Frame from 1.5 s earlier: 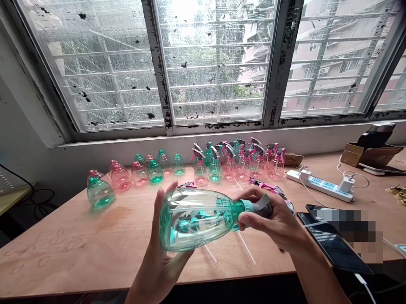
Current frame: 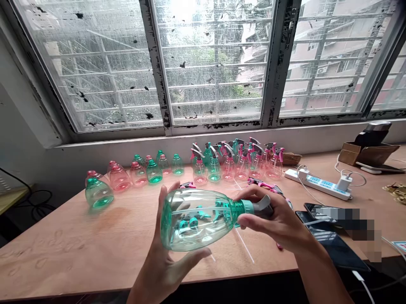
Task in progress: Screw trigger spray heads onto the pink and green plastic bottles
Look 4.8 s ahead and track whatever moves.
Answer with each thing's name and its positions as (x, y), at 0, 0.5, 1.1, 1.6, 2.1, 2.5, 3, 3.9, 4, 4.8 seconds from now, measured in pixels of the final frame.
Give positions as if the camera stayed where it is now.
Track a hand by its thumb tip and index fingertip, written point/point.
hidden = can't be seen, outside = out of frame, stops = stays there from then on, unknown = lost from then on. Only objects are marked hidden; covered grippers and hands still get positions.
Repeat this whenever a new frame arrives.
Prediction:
left hand: (203, 239)/(162, 189) (205, 238)/(168, 187) (203, 238)/(172, 189) (201, 232)/(167, 186) (199, 229)/(163, 186) (203, 237)/(167, 186) (201, 234)/(164, 187) (202, 230)/(171, 185) (196, 226)/(164, 186) (203, 233)/(166, 185)
right hand: (234, 222)/(235, 208) (234, 222)/(234, 207) (233, 222)/(234, 207) (234, 220)/(234, 207) (234, 220)/(234, 207) (234, 219)/(234, 208) (232, 217)/(232, 207) stops

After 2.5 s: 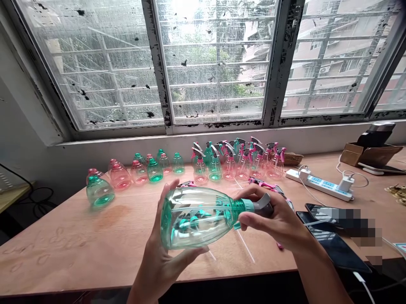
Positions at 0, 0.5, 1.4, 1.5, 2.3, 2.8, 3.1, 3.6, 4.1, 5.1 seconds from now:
green plastic bottle: (199, 218) (198, 218) (200, 213) (199, 211) (198, 215) (199, 213) (200, 215) (201, 214) (201, 211) (201, 210)
left hand: (204, 237)/(168, 185) (202, 234)/(165, 186) (203, 230)/(172, 184) (197, 226)/(165, 185) (204, 232)/(167, 184) (198, 229)/(163, 186) (207, 235)/(176, 185) (204, 233)/(173, 185) (198, 223)/(166, 184) (198, 228)/(161, 186)
right hand: (236, 218)/(236, 207) (234, 217)/(234, 206) (232, 213)/(232, 206) (233, 212)/(232, 206) (233, 215)/(233, 205) (233, 212)/(233, 205) (233, 216)/(234, 204) (235, 211)/(233, 203) stops

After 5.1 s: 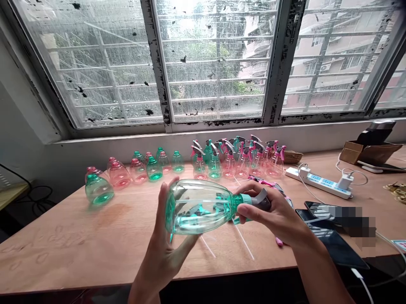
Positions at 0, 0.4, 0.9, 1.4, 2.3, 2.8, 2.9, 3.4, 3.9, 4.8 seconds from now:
left hand: (198, 226)/(160, 184) (194, 222)/(163, 185) (200, 226)/(165, 183) (204, 234)/(168, 183) (209, 234)/(173, 182) (206, 229)/(175, 181) (203, 225)/(172, 181) (199, 221)/(170, 181) (196, 220)/(166, 183) (196, 225)/(165, 185)

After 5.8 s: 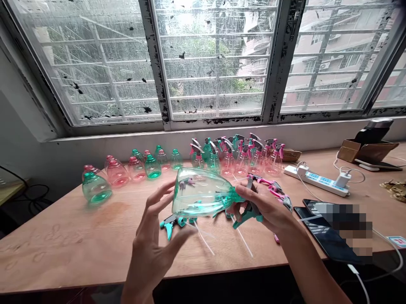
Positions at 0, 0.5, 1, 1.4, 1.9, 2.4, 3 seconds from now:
green plastic bottle: (203, 193) (201, 198) (201, 193) (202, 192) (201, 220) (211, 174) (202, 179)
teal and grey trigger spray head: (250, 198) (249, 197) (249, 199) (253, 202) (254, 208) (215, 158) (199, 157)
left hand: (190, 224)/(176, 195) (193, 225)/(177, 190) (190, 216)/(180, 187) (185, 220)/(181, 184) (200, 249)/(177, 192) (185, 207)/(176, 186) (188, 213)/(186, 197)
right hand: (233, 188)/(234, 201) (229, 203)/(227, 204) (226, 211)/(232, 193) (230, 213)/(233, 199) (234, 221)/(232, 209) (207, 163)/(218, 165) (193, 160)/(198, 156)

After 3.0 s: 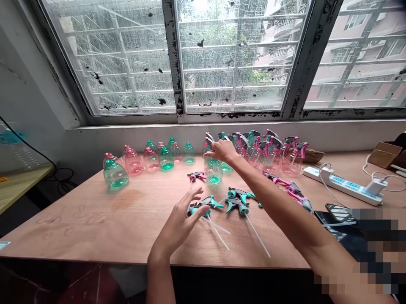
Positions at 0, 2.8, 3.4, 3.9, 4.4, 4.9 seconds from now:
green plastic bottle: (214, 172) (227, 170) stops
green plastic bottle: (115, 176) (152, 209) (152, 209) (156, 209) (216, 177) (224, 191)
teal and grey trigger spray head: (238, 194) (238, 194) (238, 194) (238, 194) (270, 185) (343, 166)
black smartphone: (362, 223) (369, 219) (368, 220) (391, 223) stops
left hand: (206, 205)/(203, 188) (159, 209)/(139, 203) (160, 209)/(138, 202) (163, 212)/(137, 198) (208, 197)/(195, 156) (226, 207)/(215, 174)
right hand: (208, 153)/(212, 149) (351, 221)/(330, 205) (348, 216)/(329, 200) (264, 199)/(261, 187) unknown

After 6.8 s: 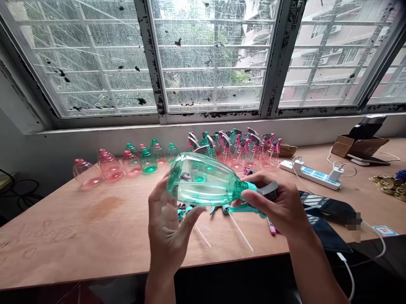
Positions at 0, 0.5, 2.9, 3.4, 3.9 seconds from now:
green plastic bottle: (203, 180) (207, 191) (184, 194) (185, 187) (193, 182)
teal and grey trigger spray head: (261, 193) (265, 195) (265, 225) (255, 202) (254, 193)
right hand: (238, 195)/(239, 193) (240, 205)/(244, 187) (231, 227)/(238, 209) (226, 213)/(232, 195) (230, 202)/(235, 189)

